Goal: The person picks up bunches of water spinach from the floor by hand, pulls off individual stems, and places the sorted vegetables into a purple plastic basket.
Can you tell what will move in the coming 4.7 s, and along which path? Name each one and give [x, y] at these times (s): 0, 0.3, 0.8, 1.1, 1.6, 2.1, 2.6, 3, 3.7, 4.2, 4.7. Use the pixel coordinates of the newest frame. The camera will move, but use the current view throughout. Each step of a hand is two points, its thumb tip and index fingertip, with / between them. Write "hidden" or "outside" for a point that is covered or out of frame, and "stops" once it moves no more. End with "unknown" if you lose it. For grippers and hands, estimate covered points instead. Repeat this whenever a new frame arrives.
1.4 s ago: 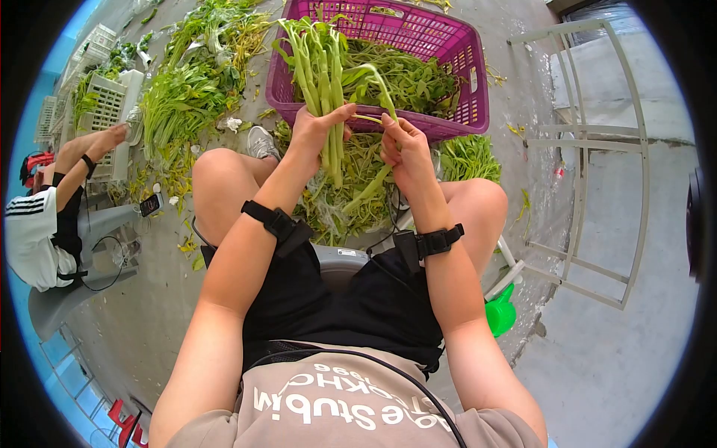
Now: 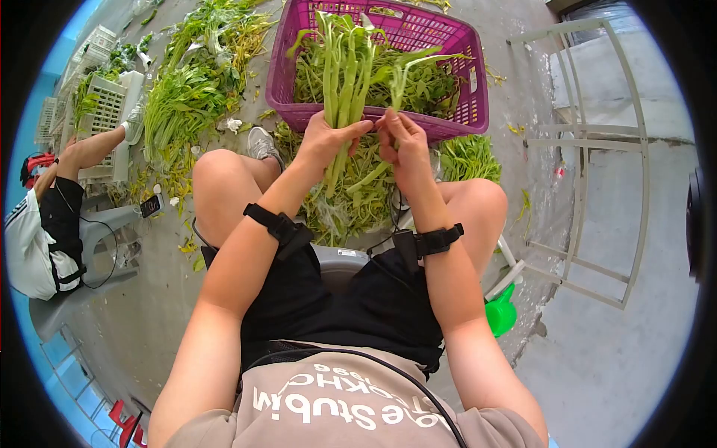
bunch of water spinach: [345, 92] [346, 94] [355, 98] [359, 98] [342, 95] [336, 99] [340, 99] [314, 90] [335, 90] [366, 101] [375, 115]
single water spinach stem: [394, 134] [378, 142] [385, 158] [390, 156] [381, 166] [381, 168] [380, 166] [375, 167] [396, 171] [393, 147] [394, 142]
left hand: [370, 123]/[361, 123] [368, 117]/[363, 126] [368, 127]/[365, 128] [373, 132]/[370, 131] [362, 116]/[361, 119] [353, 111]/[355, 116] [365, 116]/[361, 116] [342, 97]/[341, 99] [365, 123]/[357, 114] [382, 145]/[382, 127] [384, 163]/[387, 143]
right hand: [397, 109]/[383, 124] [374, 118]/[362, 137] [367, 128]/[363, 145] [380, 123]/[378, 132] [359, 139]/[363, 143] [356, 141]/[361, 147] [360, 134]/[363, 140] [374, 126]/[365, 125] [400, 111]/[387, 115] [420, 111]/[412, 102] [411, 109]/[410, 98]

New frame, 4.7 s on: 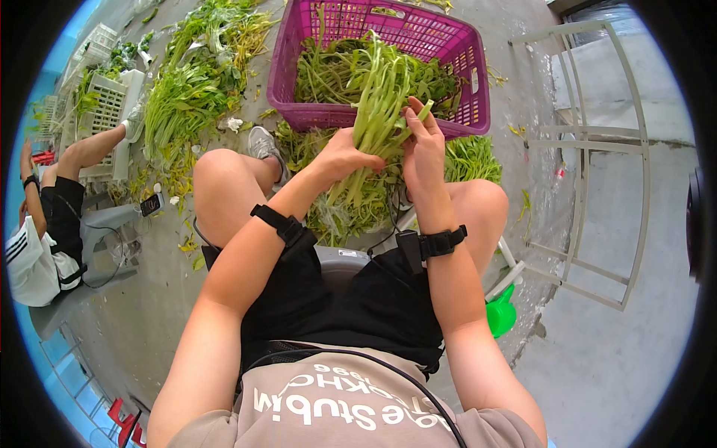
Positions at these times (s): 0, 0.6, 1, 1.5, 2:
bunch of water spinach: [376, 115] [336, 96] [347, 106] [348, 110] [326, 96]
left hand: [386, 163]/[388, 143] [360, 124]/[357, 118] [362, 135]/[363, 130] [353, 134]/[359, 130] [330, 117]/[342, 110]
right hand: [413, 110]/[412, 99] [368, 128]/[365, 122] [370, 144]/[371, 140] [365, 146]/[367, 140] [349, 135]/[350, 116]

